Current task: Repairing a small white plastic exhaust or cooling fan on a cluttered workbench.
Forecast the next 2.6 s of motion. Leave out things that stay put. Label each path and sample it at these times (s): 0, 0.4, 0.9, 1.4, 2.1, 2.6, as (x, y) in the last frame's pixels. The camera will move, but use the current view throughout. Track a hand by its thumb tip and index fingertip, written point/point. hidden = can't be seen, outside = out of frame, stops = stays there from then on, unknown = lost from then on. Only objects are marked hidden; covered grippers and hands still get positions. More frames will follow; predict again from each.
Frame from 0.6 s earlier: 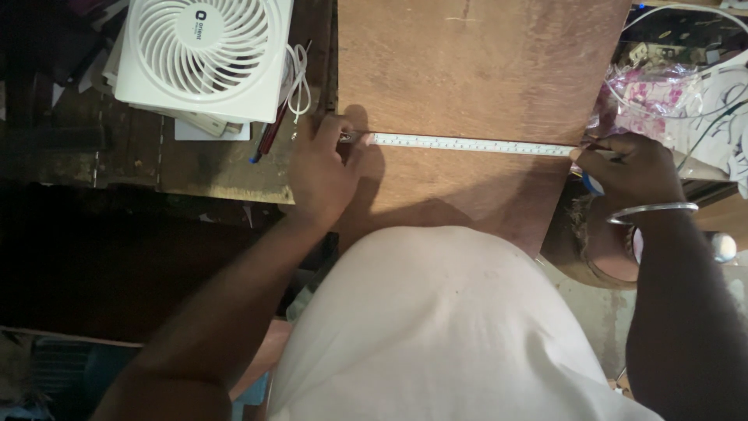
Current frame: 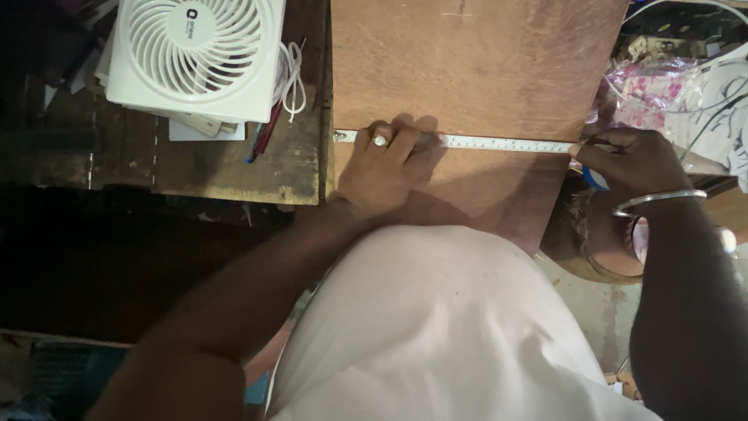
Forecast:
red and black pencil: (601, 143) (589, 148) (615, 111) (509, 128) (499, 135) (496, 136)
right hand: (581, 155)/(587, 145) (561, 162)/(576, 143) (570, 150)/(581, 137) (505, 133)/(499, 114) (497, 140)/(491, 124) (494, 141)/(488, 128)

